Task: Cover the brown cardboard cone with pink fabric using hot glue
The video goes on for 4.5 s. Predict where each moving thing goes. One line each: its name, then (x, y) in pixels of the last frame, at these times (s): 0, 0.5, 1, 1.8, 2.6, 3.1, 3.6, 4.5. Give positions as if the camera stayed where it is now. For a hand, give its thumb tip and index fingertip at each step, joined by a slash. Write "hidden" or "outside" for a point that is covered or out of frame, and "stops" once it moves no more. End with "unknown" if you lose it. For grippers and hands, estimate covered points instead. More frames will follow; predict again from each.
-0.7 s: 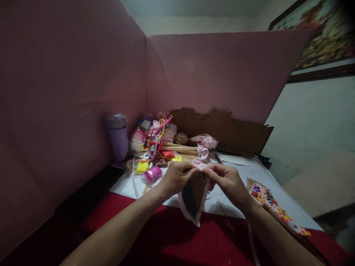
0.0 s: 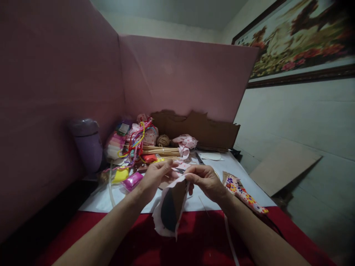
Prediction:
left hand: (173, 159)/(182, 170) (181, 166)/(189, 180) (179, 167)/(191, 182) (176, 163)/(188, 187) (173, 162)/(189, 189) (175, 164)/(187, 194) (173, 161)/(187, 192) (171, 160)/(186, 184)
right hand: (186, 176)/(184, 180) (183, 173)/(181, 178) (188, 166)/(184, 175) (186, 167)/(186, 167) (187, 170)/(185, 174) (187, 172)/(188, 175) (188, 172)/(183, 172) (189, 178)/(178, 174)

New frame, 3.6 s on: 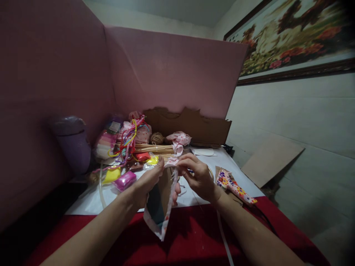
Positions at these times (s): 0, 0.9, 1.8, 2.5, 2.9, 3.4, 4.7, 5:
cardboard cone with pink fabric: (161, 200) (159, 199) (159, 201) (160, 202) (160, 202) (161, 200) (158, 191) (160, 195)
floral hot glue gun: (232, 186) (232, 186) (232, 186) (232, 186) (232, 186) (232, 186) (243, 177) (245, 180)
left hand: (165, 158)/(180, 188) (163, 157)/(179, 180) (166, 158)/(185, 183) (170, 163)/(180, 186) (169, 163)/(179, 188) (168, 160)/(180, 181) (163, 155)/(177, 165) (159, 156)/(180, 167)
right hand: (181, 168)/(175, 169) (181, 174)/(170, 171) (179, 166)/(177, 173) (177, 169)/(178, 173) (176, 169)/(177, 174) (179, 165)/(175, 166) (236, 180)/(232, 177) (236, 186)/(231, 196)

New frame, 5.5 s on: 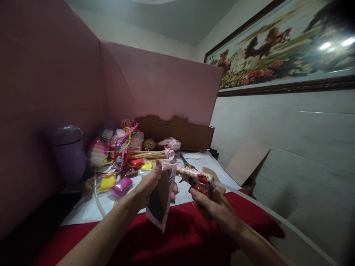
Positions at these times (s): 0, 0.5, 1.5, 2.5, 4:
right hand: (192, 190)/(201, 207) (190, 186)/(199, 207) (188, 188)/(197, 207) (185, 188)/(193, 206) (188, 188)/(198, 207)

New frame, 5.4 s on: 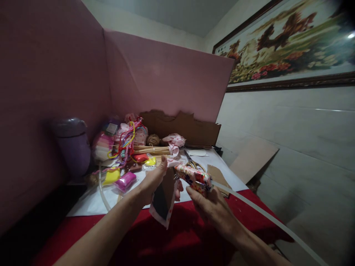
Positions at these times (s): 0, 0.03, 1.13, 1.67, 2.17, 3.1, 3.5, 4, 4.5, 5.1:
floral hot glue gun: (196, 178) (196, 178) (195, 179) (194, 178) (202, 174) (221, 159) (218, 173) (220, 175) (223, 178) (223, 178)
left hand: (163, 156)/(182, 183) (163, 156)/(182, 184) (163, 158)/(184, 182) (163, 157)/(181, 184) (163, 156)/(181, 181) (161, 154)/(180, 166) (161, 153)/(181, 168) (159, 155)/(183, 172) (164, 159)/(185, 176) (165, 157)/(190, 179)
right hand: (189, 190)/(185, 195) (189, 190)/(185, 195) (189, 192)/(187, 195) (187, 187)/(184, 192) (192, 184)/(200, 204) (215, 167)/(216, 170) (220, 179)/(221, 178) (195, 167)/(189, 170) (186, 165)/(191, 176) (185, 167)/(186, 172)

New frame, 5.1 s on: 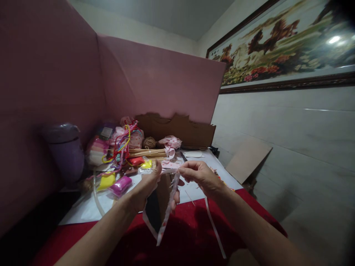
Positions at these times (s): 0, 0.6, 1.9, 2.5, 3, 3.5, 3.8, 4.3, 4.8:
right hand: (179, 170)/(180, 175) (180, 171)/(179, 175) (179, 182)/(171, 172) (182, 180)/(177, 180) (174, 168)/(177, 182) (179, 165)/(174, 180) (181, 171)/(168, 175) (186, 185)/(173, 170) (178, 188)/(171, 174)

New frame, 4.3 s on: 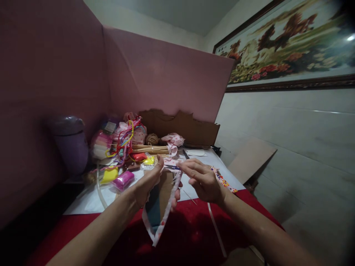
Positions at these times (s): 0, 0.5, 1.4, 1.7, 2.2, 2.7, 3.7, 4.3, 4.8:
cardboard cone with pink fabric: (161, 204) (161, 202) (163, 200) (164, 197) stops
floral hot glue gun: (221, 180) (221, 180) (221, 180) (221, 180) (217, 176) (224, 170) (196, 181) (216, 178) (226, 176)
small brown cardboard scrap: (218, 188) (218, 188) (218, 188) (218, 188) (218, 188) (215, 178) (204, 172) (205, 175) (216, 170)
right hand: (190, 182)/(177, 167) (181, 185)/(174, 170) (183, 163)/(180, 175) (200, 164)/(194, 167) (216, 180)/(216, 177) (218, 175)/(217, 170) (203, 187)/(197, 178) (214, 185)/(216, 178) (220, 182)/(225, 175)

